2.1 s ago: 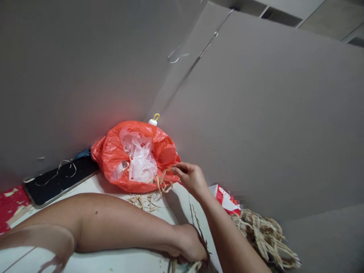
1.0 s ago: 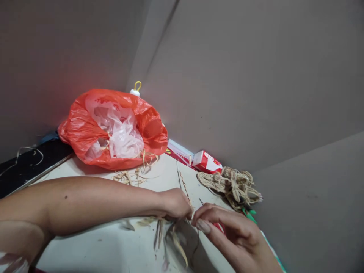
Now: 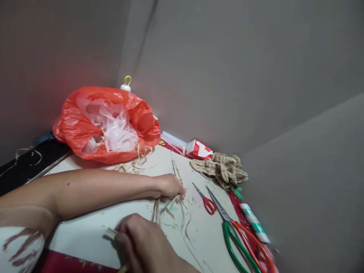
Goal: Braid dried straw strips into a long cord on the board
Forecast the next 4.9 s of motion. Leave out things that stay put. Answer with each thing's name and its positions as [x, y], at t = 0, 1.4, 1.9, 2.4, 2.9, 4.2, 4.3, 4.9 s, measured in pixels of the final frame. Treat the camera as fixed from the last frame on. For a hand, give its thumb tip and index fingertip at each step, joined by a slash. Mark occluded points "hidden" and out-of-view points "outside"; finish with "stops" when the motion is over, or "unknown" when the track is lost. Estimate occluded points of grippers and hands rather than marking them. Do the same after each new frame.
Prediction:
braided straw cord: [180, 180] [188, 180] [188, 179] [186, 176] [190, 178] [186, 177] stops
dried straw strip: [115, 236] [205, 215] [201, 216] [190, 197] [196, 197] [181, 206] [180, 206] hidden
left hand: [185, 193]/[183, 198] [199, 192]/[186, 195] [198, 192]/[186, 195] [197, 192]/[185, 195] [199, 189]/[187, 194] [194, 187]/[186, 198] stops
right hand: [118, 239]/[120, 245] [211, 187]/[205, 190] [204, 187]/[200, 190] [205, 184]/[199, 187] [208, 185]/[204, 188] [189, 192]/[191, 198] [188, 193]/[191, 198] [186, 189]/[188, 196]

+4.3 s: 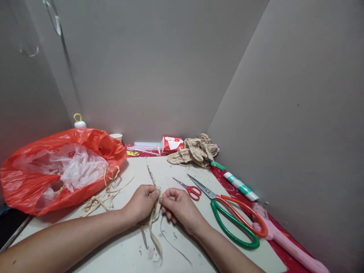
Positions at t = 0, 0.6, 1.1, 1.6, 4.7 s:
braided straw cord: [154, 183] [153, 184] [154, 183] [154, 184] [158, 202]
left hand: [163, 190]/[161, 204] [162, 187]/[161, 204] [163, 190]/[162, 206] [161, 190]/[160, 204] [161, 191]/[162, 193]
right hand: [160, 198]/[164, 201] [156, 195]/[162, 201] [159, 197]/[164, 201] [158, 196]/[164, 202] [115, 173]/[109, 174]

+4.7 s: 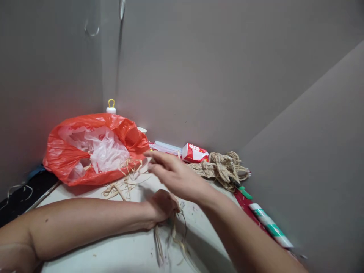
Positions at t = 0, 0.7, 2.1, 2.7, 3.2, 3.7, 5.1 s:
braided straw cord: [175, 208] [177, 191] [183, 192] [183, 193] [180, 190] [178, 190] [183, 193]
left hand: [182, 197]/[181, 200] [183, 205]/[182, 209] [188, 199]/[180, 204] [188, 202]/[181, 208] [186, 205]/[183, 214] [179, 205]/[175, 213] [186, 205]/[182, 211]
right hand: [148, 167]/[140, 166] [190, 208]/[193, 221] [185, 202]/[190, 207] [183, 201]/[184, 210] [181, 204]/[188, 212] [178, 203]/[182, 211] [185, 207]/[189, 213]

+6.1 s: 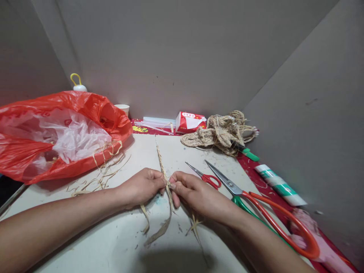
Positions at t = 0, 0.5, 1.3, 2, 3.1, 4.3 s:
left hand: [171, 182]/[164, 192] [169, 187]/[165, 198] [166, 181]/[158, 187] [168, 182]/[160, 194] [163, 181]/[158, 191] [167, 202]/[166, 195]
right hand: [170, 184]/[173, 195] [168, 189]/[172, 195] [154, 204]/[162, 185] [157, 177]/[163, 191] [163, 182]/[171, 190] [159, 184]/[166, 196]

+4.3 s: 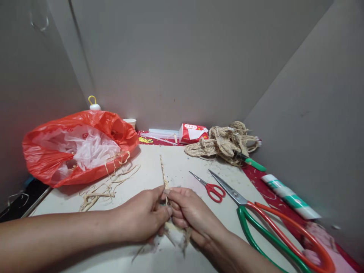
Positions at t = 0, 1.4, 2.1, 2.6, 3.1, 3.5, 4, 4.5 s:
left hand: [171, 206]/[171, 201] [168, 191]/[165, 201] [169, 194]/[167, 205] [172, 194]/[166, 205] [169, 189]/[163, 200] [169, 192]/[165, 205] [164, 199]/[160, 211] [167, 206]/[169, 195]
right hand: [163, 190]/[170, 201] [166, 195]/[170, 205] [166, 198]/[169, 212] [169, 216]/[165, 214] unknown

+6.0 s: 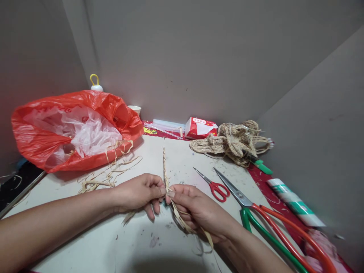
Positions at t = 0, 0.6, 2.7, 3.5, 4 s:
left hand: [172, 192]/[166, 197] [164, 194]/[165, 198] [174, 187]/[167, 198] [166, 192]/[162, 205] [154, 206]/[156, 204]
right hand: [167, 190]/[173, 201] [165, 190]/[170, 203] [182, 244]/[173, 248] [165, 190]/[170, 206] [166, 189]/[181, 210]

